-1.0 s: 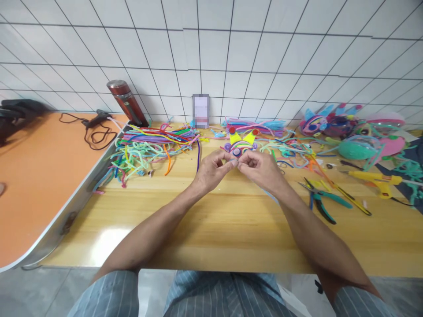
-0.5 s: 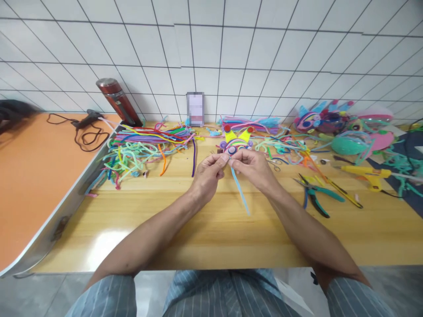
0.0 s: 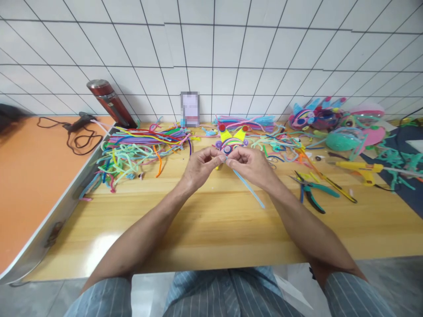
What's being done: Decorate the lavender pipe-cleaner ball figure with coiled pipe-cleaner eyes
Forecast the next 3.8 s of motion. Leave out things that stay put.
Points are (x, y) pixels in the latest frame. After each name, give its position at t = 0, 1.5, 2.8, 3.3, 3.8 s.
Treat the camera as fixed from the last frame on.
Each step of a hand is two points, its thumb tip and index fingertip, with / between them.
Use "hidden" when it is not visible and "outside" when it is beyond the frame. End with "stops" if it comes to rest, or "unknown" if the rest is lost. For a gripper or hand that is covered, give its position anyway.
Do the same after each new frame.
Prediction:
light blue pipe cleaner: (245, 182) (243, 182) (236, 180) (245, 182) (236, 179)

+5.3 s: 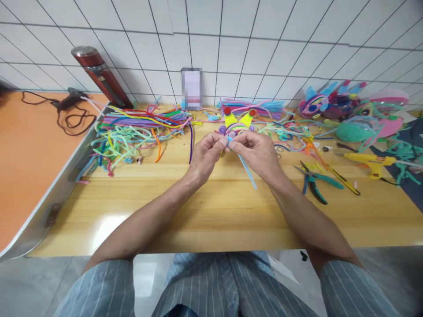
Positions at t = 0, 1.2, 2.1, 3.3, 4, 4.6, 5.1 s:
light blue pipe cleaner: (244, 164) (228, 141) (238, 159) (237, 159) (242, 164) (244, 172) (250, 177)
left hand: (232, 137)/(225, 147) (229, 139)/(223, 145) (235, 142)/(227, 147) (234, 141)/(226, 145) (235, 146)/(228, 149) (243, 149)/(235, 154) (243, 153)/(236, 158)
right hand: (226, 142)/(230, 149) (224, 143)/(227, 146) (227, 145)/(231, 149) (226, 144)/(230, 152) (230, 148)/(234, 153) (234, 154)/(239, 157) (237, 157)/(240, 158)

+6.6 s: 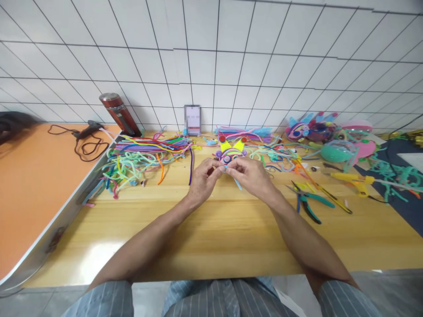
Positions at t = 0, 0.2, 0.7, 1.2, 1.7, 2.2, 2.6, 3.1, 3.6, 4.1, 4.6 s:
light blue pipe cleaner: (235, 180) (231, 178) (232, 178) (223, 166) stops

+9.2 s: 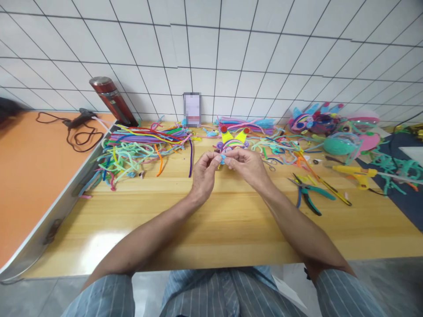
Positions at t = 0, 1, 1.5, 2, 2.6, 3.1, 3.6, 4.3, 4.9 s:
right hand: (221, 158)/(223, 159) (223, 160)/(223, 150) (224, 158)/(222, 153) (224, 159)/(222, 154) (224, 159)/(221, 157) (224, 158)/(224, 154) (224, 159)/(226, 151) (226, 157)/(224, 154) (230, 159)/(226, 159)

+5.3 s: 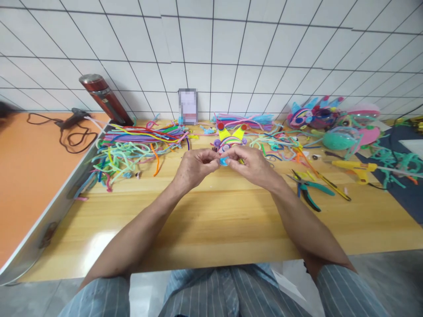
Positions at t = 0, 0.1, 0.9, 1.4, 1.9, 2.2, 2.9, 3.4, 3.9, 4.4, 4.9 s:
light blue pipe cleaner: (224, 162) (224, 162) (220, 162) (223, 156) (225, 151) (227, 150) (224, 152) (224, 158) (225, 157) (227, 166) (240, 173)
left hand: (218, 163)/(221, 163) (217, 164)/(221, 164) (214, 163)/(218, 164) (227, 155)/(220, 158) (224, 151)/(222, 155) (225, 153)/(224, 156) (224, 153)/(223, 156) (228, 155)/(219, 162) (230, 155)/(221, 159) (234, 165)/(222, 169) (246, 181)/(237, 176)
right hand: (226, 160)/(222, 161) (226, 161)/(221, 161) (224, 161)/(219, 162) (225, 156)/(222, 154) (226, 151)/(224, 149) (228, 150)/(226, 146) (226, 155)/(222, 151) (223, 158)/(218, 152) (221, 157)/(219, 152) (227, 167)/(223, 157) (242, 172)/(240, 168)

